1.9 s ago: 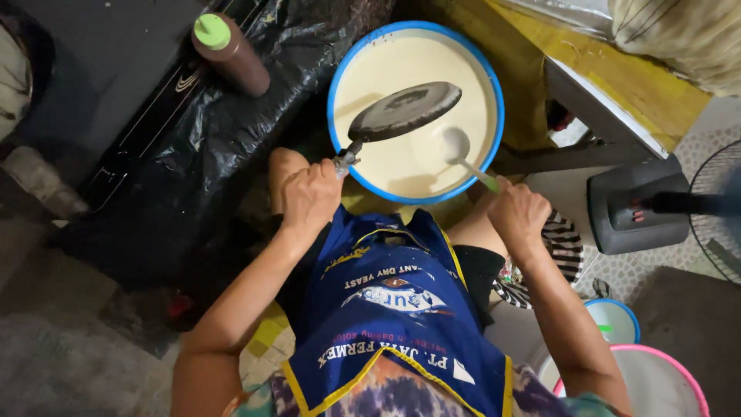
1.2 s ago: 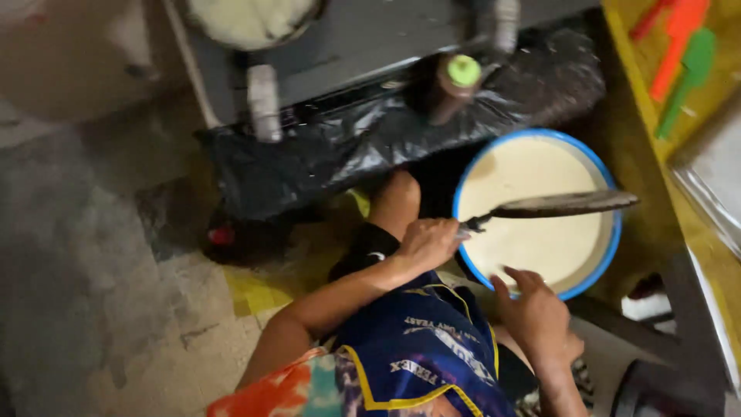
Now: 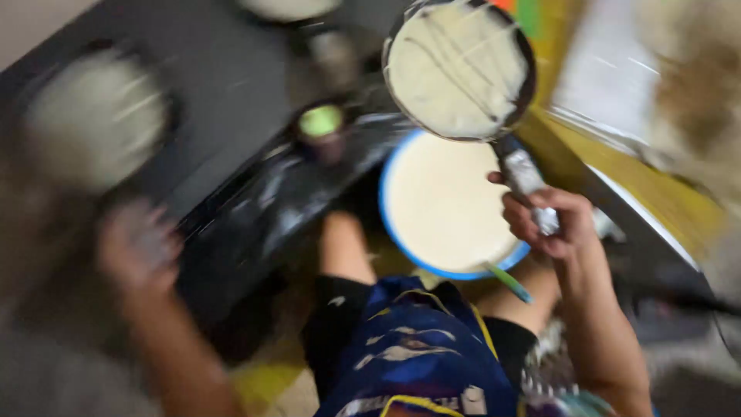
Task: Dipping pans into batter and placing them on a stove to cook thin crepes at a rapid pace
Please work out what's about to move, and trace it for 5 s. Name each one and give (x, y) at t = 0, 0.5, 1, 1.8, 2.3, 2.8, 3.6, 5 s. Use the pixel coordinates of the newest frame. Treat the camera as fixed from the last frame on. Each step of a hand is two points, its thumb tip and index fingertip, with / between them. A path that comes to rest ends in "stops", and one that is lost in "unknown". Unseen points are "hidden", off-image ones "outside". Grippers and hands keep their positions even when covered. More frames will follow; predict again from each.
small frying pan with wrapped handle: (98, 122) hidden hidden (116, 139) stops
small frying pan with wrapped handle: (459, 70) (699, 34) (699, 31) (258, 145) (325, 186) (471, 223) (148, 223) (432, 178)
ladle with green handle: (507, 281) (507, 281) (507, 281) (507, 281) (507, 281) (507, 281) (507, 281) (501, 223)
chocolate squeeze bottle with green cap: (323, 132) (323, 132) (323, 132) (369, 151) (402, 164) (521, 278) (300, 151) (302, 153)
right hand: (537, 199)/(492, 179) (705, 99)/(736, 73) (720, 95)/(740, 64) (357, 229)/(348, 245) (390, 181)/(405, 131) (508, 287)/(515, 253) (285, 177)/(308, 131) (557, 275)/(559, 250)

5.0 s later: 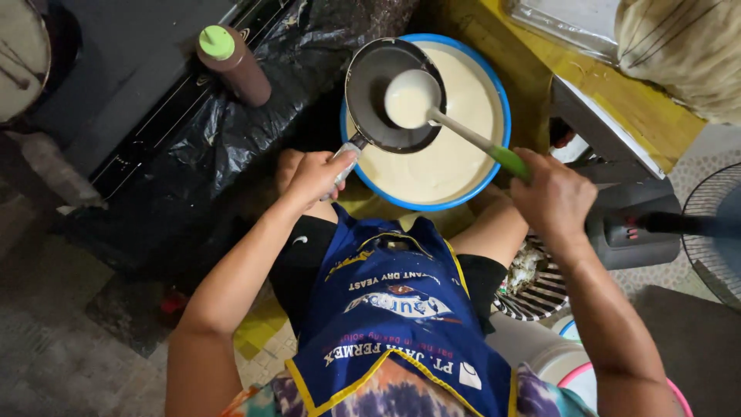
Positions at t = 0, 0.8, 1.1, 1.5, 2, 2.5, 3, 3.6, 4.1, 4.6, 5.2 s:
small frying pan with wrapped handle: (394, 96) (388, 71) (429, 121) (448, 122) (419, 104) (425, 119) (407, 95) outside outside outside outside
ladle with green handle: (456, 127) (449, 112) (469, 117) (490, 118) (511, 136) (473, 184) (467, 199) (477, 208) stops
left hand: (354, 155)/(347, 172) (383, 171)/(384, 178) (392, 159)/(387, 179) (399, 188)/(384, 198) (362, 180)/(347, 169) (351, 179)/(345, 163) (355, 170)/(342, 168) (319, 57)/(319, 75) outside (268, 58)/(314, 70) (363, 122)/(360, 117)
right hand: (516, 180)/(519, 152) (514, 180)/(512, 146) (510, 184)/(519, 156) (524, 184)/(535, 163) (541, 193)/(553, 179) (499, 209)/(497, 199) (455, 214)/(478, 196) outside (563, 8)/outside (692, 6)/outside outside

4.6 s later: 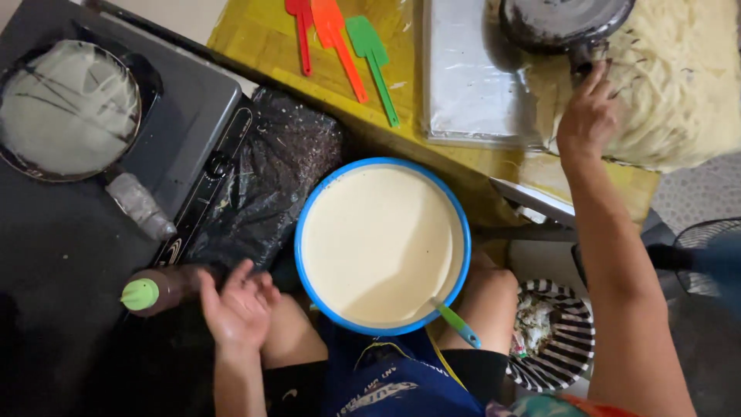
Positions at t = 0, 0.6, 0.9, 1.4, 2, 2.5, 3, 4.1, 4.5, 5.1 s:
small frying pan with wrapped handle: (565, 21) (578, 31) (212, 174) (56, 383) (376, 295) (324, 283) (56, 384) (332, 262) (341, 259) (326, 235)
ladle with green handle: (456, 323) (456, 323) (456, 323) (456, 323) (456, 323) (456, 323) hidden (463, 287) (390, 304) (368, 314)
chocolate squeeze bottle with green cap: (164, 288) (164, 288) (164, 288) (183, 256) (428, 348) (409, 313) (187, 274) (179, 285) stops
left hand: (199, 275)/(249, 263) (308, 299)/(306, 287) (369, 339)/(326, 285) outside (358, 396)/(351, 399) (317, 399)/(318, 401) outside (300, 346)/(275, 356) (311, 328)/(310, 351) (342, 334)/(349, 344)
right hand: (598, 92)/(606, 61) (590, 93)/(604, 35) (363, 251)/(337, 267) (168, 288)/(177, 246) (408, 334)/(410, 319) (381, 307)/(426, 271) (205, 291)/(197, 239) (527, 308)/(524, 280) (479, 328)/(458, 305) (464, 334)/(445, 320)

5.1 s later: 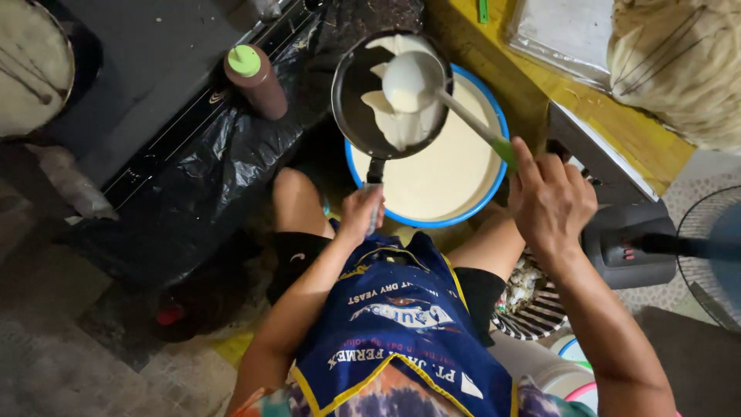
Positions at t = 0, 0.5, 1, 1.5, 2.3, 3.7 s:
small frying pan with wrapped handle: (391, 95) (431, 148) (452, 134) (470, 139) (432, 140) (425, 133)
ladle with green handle: (456, 110) (471, 131) (500, 141) (466, 139) (460, 131) (472, 194)
left hand: (380, 188)/(382, 202) (397, 182)/(385, 199) (400, 207)/(384, 218) (409, 213)/(400, 221) (383, 197)/(375, 207) (346, 186)/(339, 172)
right hand: (522, 168)/(516, 142) (515, 189)/(522, 160) (546, 207)/(556, 179) (516, 194)/(524, 172) (493, 191)/(503, 170) (499, 219)/(498, 221)

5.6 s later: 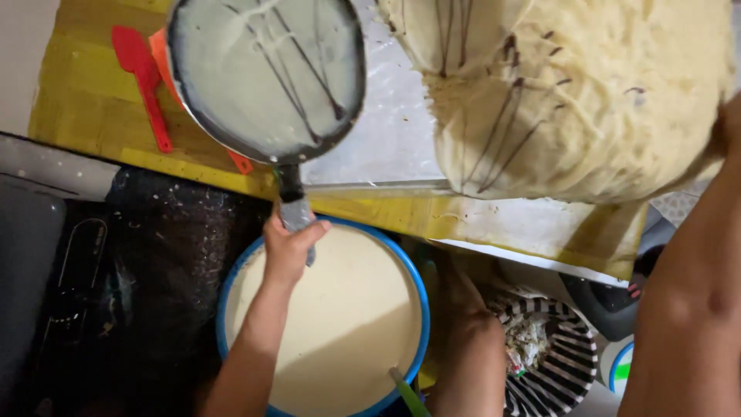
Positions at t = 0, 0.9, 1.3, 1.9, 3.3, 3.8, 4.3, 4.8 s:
small frying pan with wrapped handle: outside outside outside outside (626, 7) (644, 48) (714, 76) outside
small frying pan with wrapped handle: (266, 70) outside outside outside hidden hidden hidden outside
tray with stack of crepes: (550, 93) (449, 84) (409, 141) stops
left hand: (325, 224)/(307, 214) outside outside outside unknown
right hand: (734, 65)/(728, 93) (584, 168)/(590, 163) outside outside (614, 140)/(656, 103) (630, 131)/(675, 85) (672, 117)/(720, 84) outside

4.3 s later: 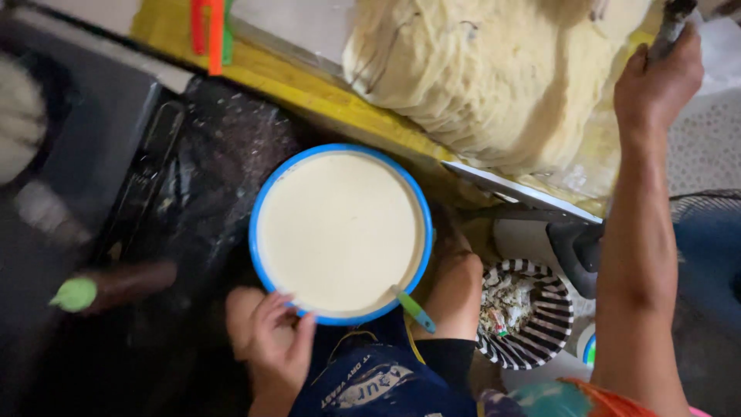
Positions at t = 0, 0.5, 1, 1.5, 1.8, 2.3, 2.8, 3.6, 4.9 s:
small frying pan with wrapped handle: (675, 17) outside (89, 364) (284, 309) (266, 307) (161, 316) outside (232, 315) (232, 256)
ladle with green handle: (413, 309) (413, 309) (413, 309) (413, 309) (413, 309) (413, 309) (413, 309) (393, 293) (293, 282)
chocolate squeeze bottle with green cap: (116, 286) (139, 287) (165, 289) (345, 357) (352, 338) (198, 321) (100, 312) stops
left hand: (307, 317)/(287, 300) (198, 400)/(187, 386) outside (293, 395)/(292, 406) (279, 395)/(279, 407) (216, 405)/outside outside (260, 382)/(255, 403) (243, 305)/(252, 320)
right hand: (644, 50)/(678, 21) (217, 335)/(240, 351) (157, 292)/(162, 243) (326, 374)/(346, 328) (333, 353)/(356, 304) (179, 347)/(206, 290) (106, 334)/(78, 272) (427, 284)/(423, 283) (403, 289)/(383, 275)

